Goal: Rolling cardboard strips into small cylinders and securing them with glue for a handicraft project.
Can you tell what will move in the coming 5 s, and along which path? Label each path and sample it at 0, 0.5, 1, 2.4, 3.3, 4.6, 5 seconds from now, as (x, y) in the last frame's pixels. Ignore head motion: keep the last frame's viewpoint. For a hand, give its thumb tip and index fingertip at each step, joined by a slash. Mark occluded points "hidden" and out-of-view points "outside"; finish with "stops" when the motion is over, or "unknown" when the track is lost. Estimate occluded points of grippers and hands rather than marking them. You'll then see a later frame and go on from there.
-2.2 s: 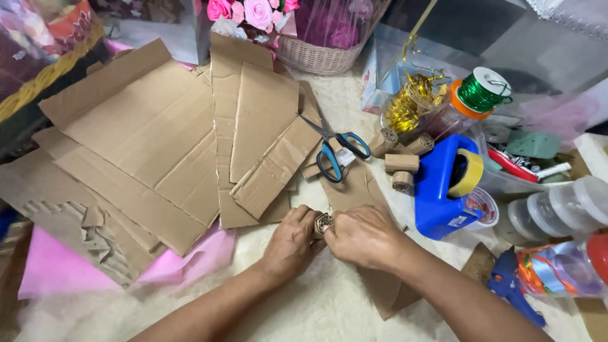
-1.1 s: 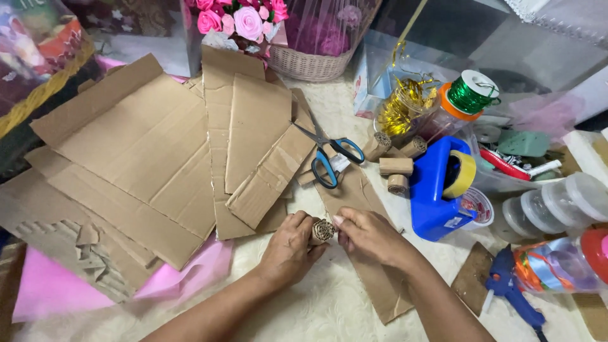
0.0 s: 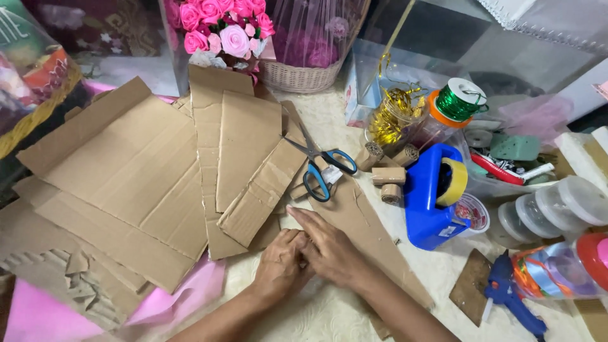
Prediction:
rolled cardboard cylinder: (306, 251) (321, 252) (319, 232) (299, 231) stops
left hand: (312, 256)/(304, 250) (322, 245)/(320, 233) (318, 246)/(327, 244) (306, 240)/(307, 229) (307, 241)/(308, 231) stops
right hand: (299, 240)/(288, 207) (324, 252)/(313, 244) (323, 248)/(323, 228) (455, 206)/(453, 208) (456, 226)/(455, 233) (452, 226)/(450, 241) (452, 226)/(450, 241)

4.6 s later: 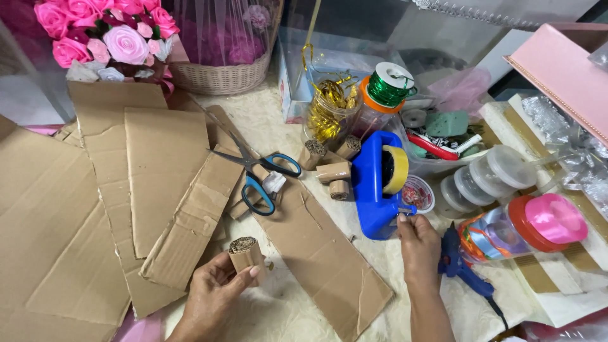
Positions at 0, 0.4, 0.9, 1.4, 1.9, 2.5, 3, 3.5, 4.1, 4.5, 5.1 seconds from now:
rolled cardboard cylinder: (246, 257) (247, 258) (248, 258) (250, 257) (250, 268) (247, 264) (245, 261) (243, 254) (234, 252) (237, 256) (245, 272)
left hand: (255, 269)/(256, 255) (256, 270)/(257, 257) (257, 270)/(258, 256) (259, 267)/(260, 254) (255, 273)/(267, 262) (255, 276)/(257, 245) (258, 273)/(256, 246) (250, 265)/(247, 239) (240, 255)/(236, 237) (236, 254)/(248, 244) (240, 250)/(253, 273)
right hand: (402, 217)/(402, 232) (402, 217)/(402, 231) (402, 220)/(406, 234) (380, 242)/(382, 251) (292, 256)/(286, 269) (266, 268)/(278, 269) (265, 262)/(270, 262) (265, 261)/(263, 260) (252, 260)/(259, 259) (246, 261)/(272, 264) (251, 285)/(264, 269)

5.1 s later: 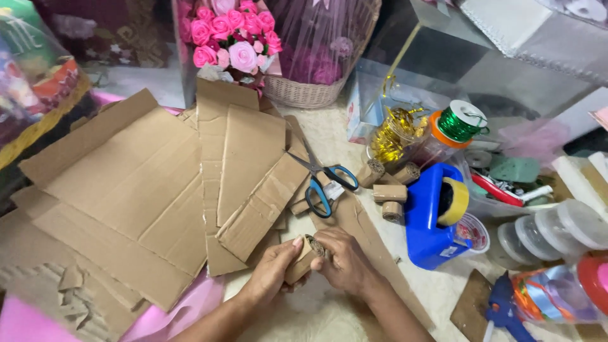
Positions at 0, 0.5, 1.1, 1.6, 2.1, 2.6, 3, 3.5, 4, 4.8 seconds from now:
rolled cardboard cylinder: (304, 257) (302, 250) (302, 251) (301, 252) (301, 253) (300, 253) (302, 252) (309, 242) (314, 245) (309, 241)
left hand: (302, 238)/(308, 262) (290, 234)/(310, 246) (292, 237)/(309, 251) (292, 237)/(308, 251) (292, 238)/(309, 251) (292, 237)/(310, 251) (294, 237)/(310, 249) (299, 247)/(305, 230) (303, 245)/(314, 224) (307, 248)/(307, 222)
right hand: (316, 265)/(320, 260) (464, 221)/(469, 224) (458, 222)/(459, 233) (465, 245)/(463, 255) (455, 250)/(455, 264) (454, 249)/(448, 262) (456, 251)/(459, 273) (380, 275)/(385, 291) (317, 271)/(333, 280) (312, 258)/(327, 269)

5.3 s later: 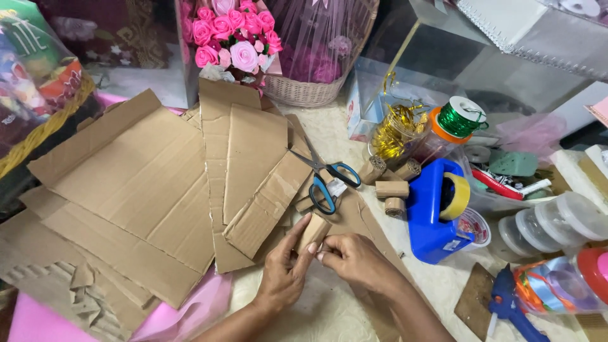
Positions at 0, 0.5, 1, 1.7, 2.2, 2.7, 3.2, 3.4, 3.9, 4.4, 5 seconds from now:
rolled cardboard cylinder: (313, 235) (320, 231) (331, 242) (332, 244) (342, 232) (362, 227) (427, 169) (426, 167) (419, 167) (429, 174) (429, 174)
rolled cardboard cylinder: (394, 206) (394, 206) (394, 206) (394, 206) (394, 206) (394, 206) (394, 206) (394, 206) (394, 206) (394, 206) (387, 225)
left hand: (313, 245)/(309, 214) (304, 238)/(312, 219) (300, 233)/(316, 234) (306, 243)/(305, 223) (304, 240)/(299, 216) (299, 228)/(300, 214) (305, 233)/(311, 222) (305, 234)/(311, 224) (306, 236)/(312, 227) stops
right hand: (319, 255)/(332, 264) (311, 249)/(321, 239) (307, 265)/(312, 218) (298, 258)/(303, 219) (303, 249)/(305, 217) (311, 240)/(320, 207) (401, 179)/(415, 152) (402, 188)/(399, 160) (390, 198)/(388, 160) (389, 204)/(387, 155) (398, 222)/(385, 199)

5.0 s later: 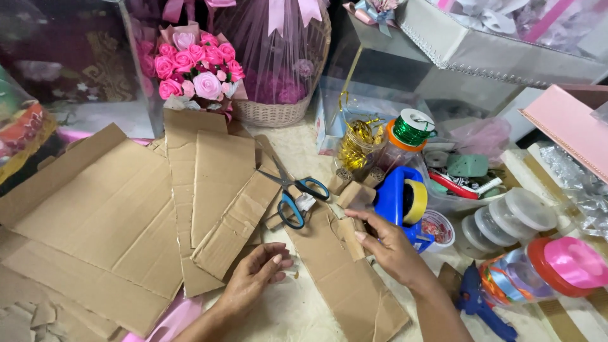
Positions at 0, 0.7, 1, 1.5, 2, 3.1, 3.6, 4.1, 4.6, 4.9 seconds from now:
rolled cardboard cylinder: (351, 236) (347, 230) (347, 229) (356, 219) (364, 210) stops
blue-handled scissors: (291, 191) (291, 191) (291, 191) (291, 191) (291, 190) (303, 171) stops
white paper scrap: (305, 201) (305, 201) (305, 201) (305, 201) (305, 201) (305, 201) (301, 206) (302, 204) (293, 217) (294, 213)
left hand: (278, 257)/(286, 248) (279, 257)/(287, 249) (278, 257)/(286, 249) (280, 259)/(287, 251) (280, 258)/(287, 247) (282, 260)/(287, 251) (282, 260)/(288, 251) (286, 264)/(286, 248) (248, 257)/(239, 212) (247, 245)/(237, 214)
right hand: (359, 233)/(346, 212) (371, 188)/(376, 155) (345, 227)/(353, 215) (357, 226)/(353, 204) (280, 234)/(284, 194) (326, 197)/(319, 172) (303, 210)/(306, 196) (301, 213)/(307, 197) (291, 228)/(295, 210) (304, 155)/(314, 121)

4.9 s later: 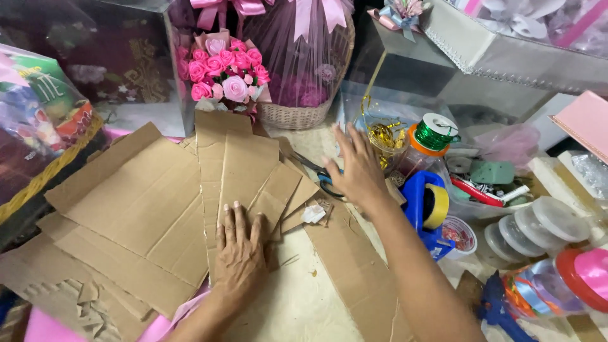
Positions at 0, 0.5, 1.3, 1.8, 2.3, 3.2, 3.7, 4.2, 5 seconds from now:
short cardboard strip: (268, 207) (268, 207) (268, 207) (268, 207) (268, 207) (268, 207) (268, 207) (264, 215) (283, 198)
left hand: (267, 243)/(259, 213) (271, 247)/(258, 215) (269, 250)/(258, 216) (270, 248)/(259, 215) (267, 248)/(256, 216) (265, 208)/(221, 140) (214, 150)/(178, 82) (279, 227)/(284, 174) (285, 176)/(273, 164)
right hand: (325, 158)/(335, 125) (325, 140)/(318, 120) (411, 212)/(407, 133) unknown

